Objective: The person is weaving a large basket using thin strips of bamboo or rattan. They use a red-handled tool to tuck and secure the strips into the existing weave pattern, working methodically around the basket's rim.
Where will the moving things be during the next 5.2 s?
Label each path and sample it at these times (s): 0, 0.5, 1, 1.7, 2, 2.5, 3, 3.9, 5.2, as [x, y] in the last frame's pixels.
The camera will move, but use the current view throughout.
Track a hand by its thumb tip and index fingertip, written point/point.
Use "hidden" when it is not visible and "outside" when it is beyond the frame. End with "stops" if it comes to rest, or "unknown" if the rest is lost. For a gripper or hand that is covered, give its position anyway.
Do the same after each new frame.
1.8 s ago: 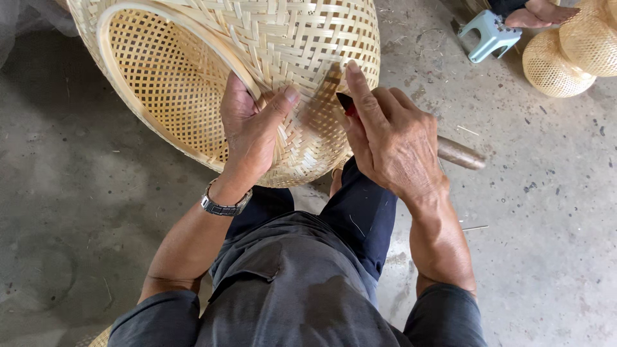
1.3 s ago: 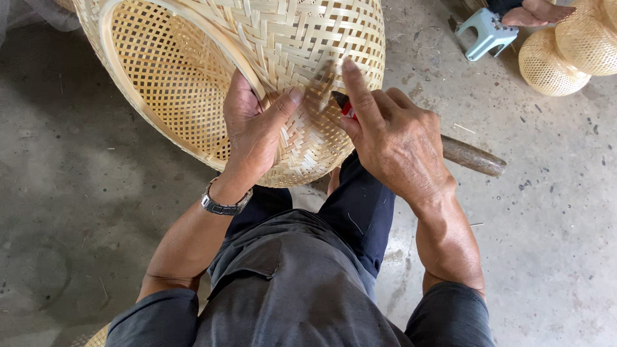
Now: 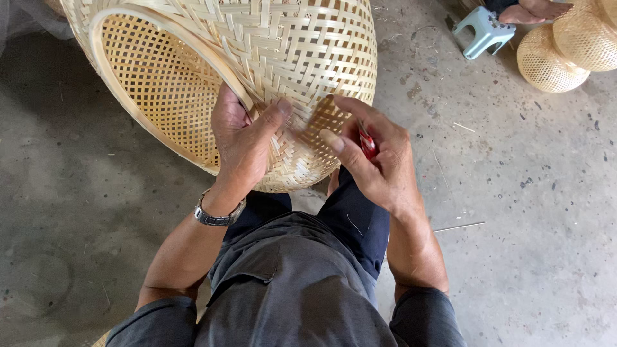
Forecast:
large woven bamboo basket: [229, 71] [229, 72] [231, 73] [232, 74] [232, 73] [230, 75] [230, 76] [244, 81] [221, 84]
red-banded knife tool with wooden handle: [368, 148] [352, 169] [371, 139] [373, 135] [373, 132] [367, 135] [371, 135] [406, 147] [388, 158]
left hand: [283, 105]/[265, 74] [285, 109]/[263, 76] [284, 110]/[265, 76] [286, 113]/[267, 81] [286, 114]/[267, 80] [285, 113]/[267, 86] [285, 117]/[264, 86] [254, 120]/[280, 95] [303, 111]/[277, 72]
right hand: [332, 138]/[340, 102] [320, 157]/[328, 99] [327, 129]/[340, 108] [326, 124]/[345, 103] [323, 123]/[345, 101] [321, 125]/[338, 97] [324, 125]/[343, 100] [385, 129]/[414, 73] [364, 136]/[392, 107]

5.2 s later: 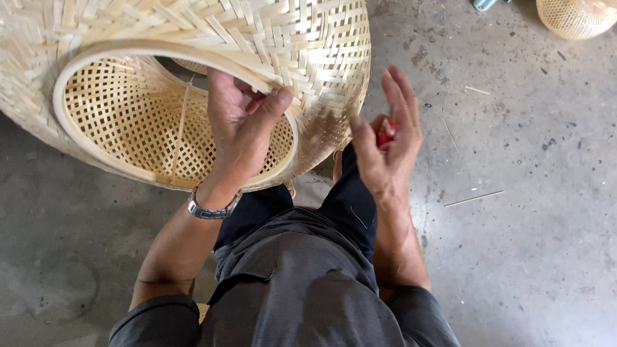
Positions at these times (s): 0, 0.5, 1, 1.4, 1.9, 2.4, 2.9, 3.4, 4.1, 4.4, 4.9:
large woven bamboo basket: [188, 69] [193, 73] [189, 71] [187, 71] [203, 78] [212, 81] [221, 81] [210, 81] [197, 77] [199, 76] [202, 77]
red-banded knife tool with wooden handle: [386, 137] [352, 128] [361, 136] [379, 104] [382, 90] [389, 85] [411, 107] [432, 125] [385, 146] [371, 150] [368, 133]
left hand: [284, 94]/[252, 50] [287, 107]/[251, 68] [286, 109]/[227, 56] [285, 105]/[239, 50] [292, 101]/[251, 46] [289, 98]/[252, 36] [288, 101]/[236, 35] [282, 98]/[225, 36] [292, 98]/[241, 47] [302, 110]/[259, 58] [305, 118]/[261, 66]
right hand: [358, 115]/[388, 80] [336, 108]/[369, 64] [334, 122]/[349, 78] [331, 122]/[337, 72] [320, 135]/[309, 100] [318, 125]/[305, 104] [358, 98]/[361, 59] [396, 98]/[395, 64] [339, 131]/[357, 90] [321, 129]/[342, 96] [324, 110]/[342, 95]

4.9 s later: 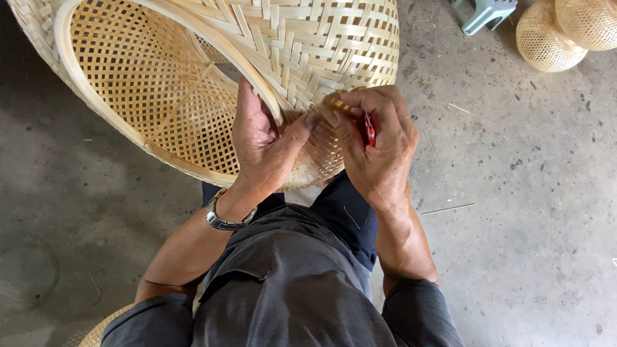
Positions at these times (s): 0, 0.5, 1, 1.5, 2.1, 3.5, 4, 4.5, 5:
large woven bamboo basket: [214, 67] [215, 66] [246, 59] [219, 59] [223, 65] [231, 68] [215, 67] [199, 70] [230, 69]
red-banded knife tool with wooden handle: [372, 137] [389, 143] [405, 129] [368, 140] [339, 167] [350, 159] [354, 155] [375, 133] [384, 141]
left hand: [312, 118]/[273, 63] [309, 118]/[279, 71] outside [253, 13]/outside [245, 32]/[227, 7] [257, 28]/[245, 10] [269, 33]/[251, 2] [251, 54]/[259, 69] [267, 18]/[286, 16]
right hand: [330, 112]/[350, 99] [350, 110]/[371, 94] [365, 111]/[404, 80] [330, 123]/[363, 86] [295, 158]/[314, 116] [307, 146]/[315, 115] [324, 131]/[337, 109] [334, 130]/[381, 75] [342, 130]/[394, 67]

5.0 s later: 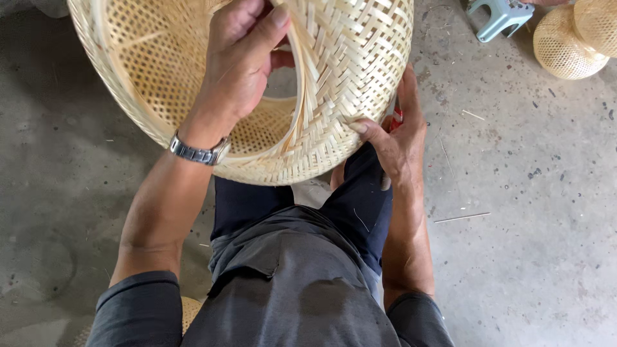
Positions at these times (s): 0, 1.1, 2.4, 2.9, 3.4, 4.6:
large woven bamboo basket: [243, 66] [220, 56] [229, 60] [234, 62] [235, 64] [247, 63]
red-banded knife tool with wooden handle: [393, 140] [369, 154] [380, 134] [386, 121] [385, 113] [390, 140]
left hand: [279, 14]/[297, 13] [265, 61]/[273, 54] [303, 69]/[294, 57] [311, 74]/[304, 57] [313, 79]/[303, 64] [310, 71]/[305, 50]
right hand: [351, 127]/[405, 67] [335, 137]/[371, 89] [339, 108]/[345, 81] [339, 110]/[335, 75] [340, 104]/[340, 78] [369, 108]/[379, 95]

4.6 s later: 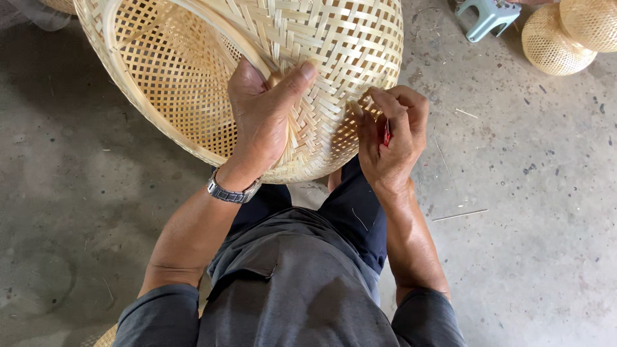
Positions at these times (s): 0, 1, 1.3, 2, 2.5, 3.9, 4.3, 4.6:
red-banded knife tool with wooden handle: [388, 137] [390, 116] [386, 118] [378, 122] [377, 132] [402, 164] [400, 163] [393, 163]
left hand: [306, 72]/[300, 51] [314, 76]/[305, 55] [313, 75]/[304, 59] [315, 79]/[307, 63] [302, 75]/[304, 67] [325, 88]/[315, 75] stops
right hand: [366, 106]/[375, 93] [345, 103]/[342, 78] [342, 106]/[339, 82] [350, 108]/[339, 87] [353, 99]/[355, 92] [351, 132]/[366, 114] [351, 128]/[365, 112] [350, 126]/[364, 108]

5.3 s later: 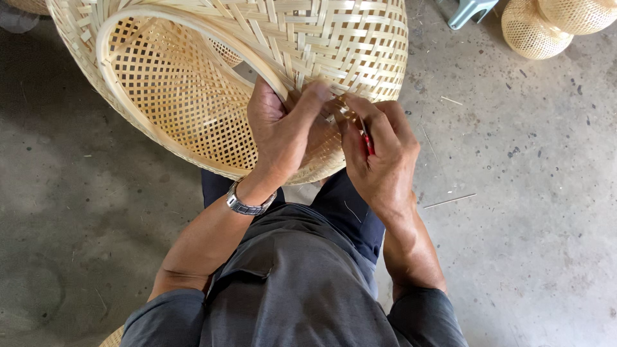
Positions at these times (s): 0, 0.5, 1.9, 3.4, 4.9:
large woven bamboo basket: [236, 66] [255, 70] [224, 82] [220, 78] [214, 74]
red-banded knife tool with wooden handle: [370, 147] [413, 140] [377, 146] [360, 152] [396, 151]
left hand: [315, 87]/[308, 84] [215, 48]/[284, 50] [259, 54]/[240, 9] [322, 95]/[301, 65] [306, 88]/[299, 86]
right hand: [347, 123]/[353, 102] [389, 110]/[424, 66] [355, 111]/[364, 100] [346, 123]/[348, 108] [387, 140]/[398, 113]

